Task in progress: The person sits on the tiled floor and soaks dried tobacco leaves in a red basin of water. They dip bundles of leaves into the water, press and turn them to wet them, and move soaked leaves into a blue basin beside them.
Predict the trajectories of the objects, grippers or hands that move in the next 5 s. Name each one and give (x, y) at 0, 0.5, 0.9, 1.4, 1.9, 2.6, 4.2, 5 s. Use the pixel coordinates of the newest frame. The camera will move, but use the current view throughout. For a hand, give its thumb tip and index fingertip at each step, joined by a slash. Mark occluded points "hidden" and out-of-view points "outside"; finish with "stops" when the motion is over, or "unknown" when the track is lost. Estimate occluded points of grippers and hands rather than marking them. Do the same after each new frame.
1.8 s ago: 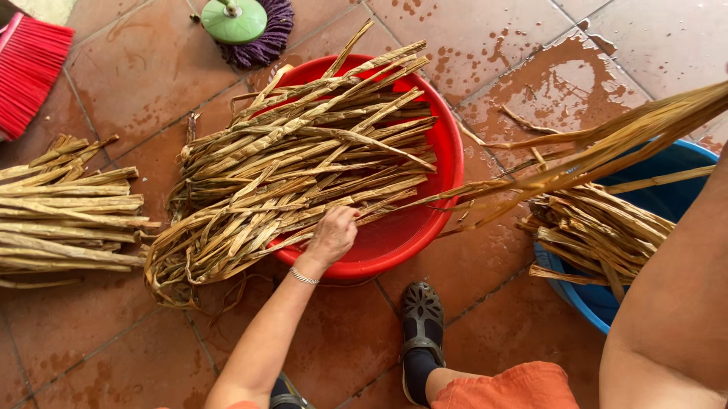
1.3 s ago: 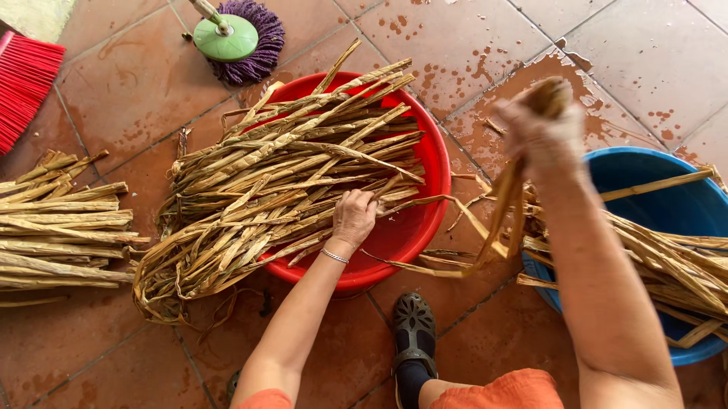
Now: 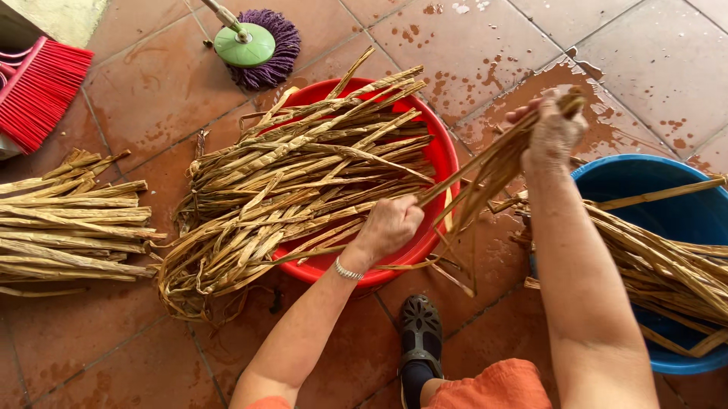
bundle of dried leaves: (495, 165) (542, 174) (547, 174) (475, 190) (432, 211) (535, 166) (449, 75) (367, 239)
left hand: (412, 206)/(408, 216) (348, 264)/(343, 271) (337, 256)/(337, 259) (339, 243)/(339, 241) (396, 181)/(403, 187) (375, 224)/(375, 238) (307, 164)/(309, 158) (340, 260)/(338, 247)
right hand: (546, 85)/(536, 94) (697, 100)/(675, 103) (712, 88)/(678, 99) (491, 116)/(485, 129) (413, 162)/(407, 167) (596, 79)/(601, 85) unknown

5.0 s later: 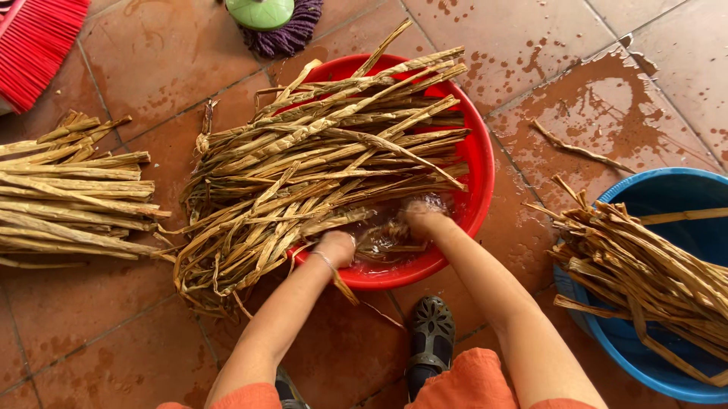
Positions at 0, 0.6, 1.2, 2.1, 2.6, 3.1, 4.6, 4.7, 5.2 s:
bundle of dried leaves: (381, 233) (464, 166) (444, 137) (242, 99) (375, 179) outside hidden hidden hidden
bundle of dried leaves: hidden hidden hidden hidden hidden hidden (379, 215) (380, 233) (394, 226)
left hand: (351, 252)/(348, 238) (403, 248)/(396, 180) (445, 177)/(450, 173) outside (175, 64)/(186, 66) (691, 261)/(691, 262) (457, 223)/(455, 224) (462, 242)/(462, 241) (476, 220)/(488, 227)
right hand: (411, 231)/(392, 219) (471, 120)/(469, 133) (467, 94)/(451, 79) (398, 199)/(402, 196) (617, 243)/(609, 238) outside (504, 235)/(494, 220) (494, 233)/(479, 217) (514, 219)/(495, 210)

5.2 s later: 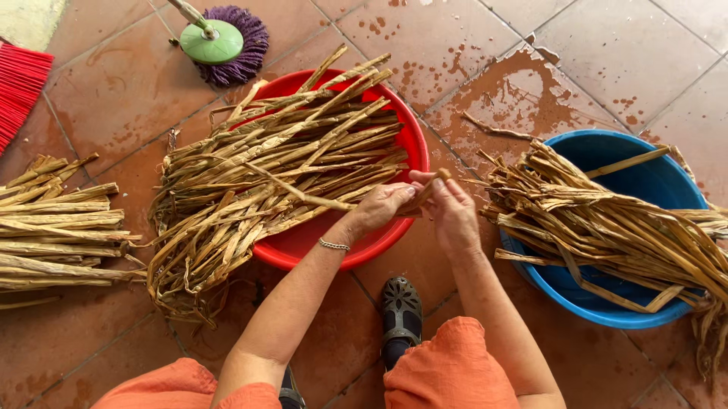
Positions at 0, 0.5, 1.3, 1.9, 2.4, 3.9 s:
bundle of dried leaves: (341, 206) (355, 223) (367, 215) (440, 222) (465, 205) (383, 242)
left hand: (410, 191)/(423, 196) (408, 208)/(406, 207) (449, 206)/(449, 206) (500, 204)/(493, 201) (429, 228)/(423, 229) (326, 206)/(326, 208)
right hand: (438, 182)/(422, 178) (467, 178)/(454, 169) (467, 189)/(450, 189) (571, 152)/(563, 160) (586, 131)/(578, 135) (388, 200)/(381, 202)

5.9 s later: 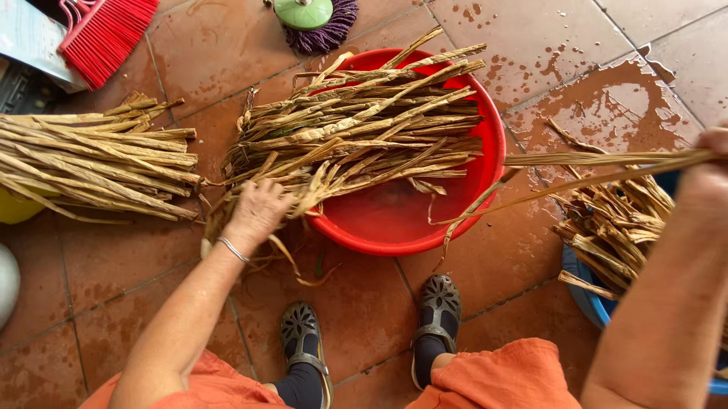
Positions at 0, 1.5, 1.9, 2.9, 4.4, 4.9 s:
bundle of dried leaves: hidden (456, 202) (495, 205) (556, 166) (492, 195) (546, 172)
left hand: (282, 209)/(293, 203) (477, 203)/(476, 205) (441, 225)/(435, 232) (320, 178)/(326, 176) (448, 217)/(437, 224) (362, 233)/(352, 244)

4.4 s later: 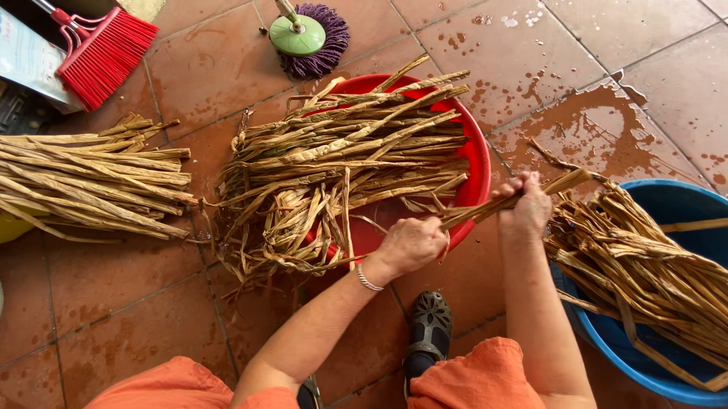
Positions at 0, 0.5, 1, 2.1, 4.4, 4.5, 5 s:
bundle of dried leaves: (478, 211) (527, 190) (555, 179) (475, 208) (534, 162) (508, 177) (541, 186)
left hand: (436, 232)/(426, 239) (352, 249)/(343, 260) (346, 204)/(346, 210) (443, 222)/(445, 237) (229, 229)/(226, 192) (255, 211)/(259, 177) (381, 212)/(386, 173)
right hand: (540, 172)/(525, 176) (647, 168)/(638, 161) (712, 121)/(695, 128) (538, 147)/(526, 151) (631, 108)/(620, 111) (556, 123)/(551, 123) (653, 130)/(627, 136)

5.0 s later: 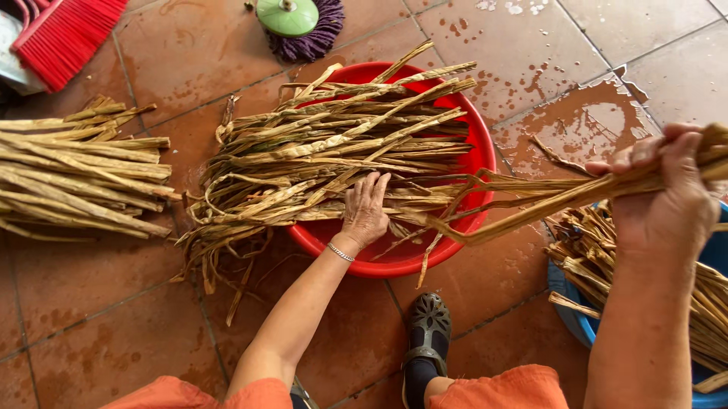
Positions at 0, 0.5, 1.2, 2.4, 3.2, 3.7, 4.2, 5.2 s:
bundle of dried leaves: (557, 195) (561, 241) (489, 240) (474, 213) (577, 196) (583, 219) (590, 251) (503, 227)
left hand: (379, 211)/(386, 171) (409, 256)/(416, 257) (387, 216)/(382, 209) (477, 200)/(472, 194) (379, 253)/(371, 256) (345, 246)/(355, 237) (398, 198)/(405, 204) (475, 213)/(474, 219)
right hand: (683, 144)/(655, 148) (707, 176)/(676, 187) (503, 205)/(500, 200) (489, 182)/(473, 183) (715, 166)/(696, 169) outside outside (508, 192)/(500, 191)

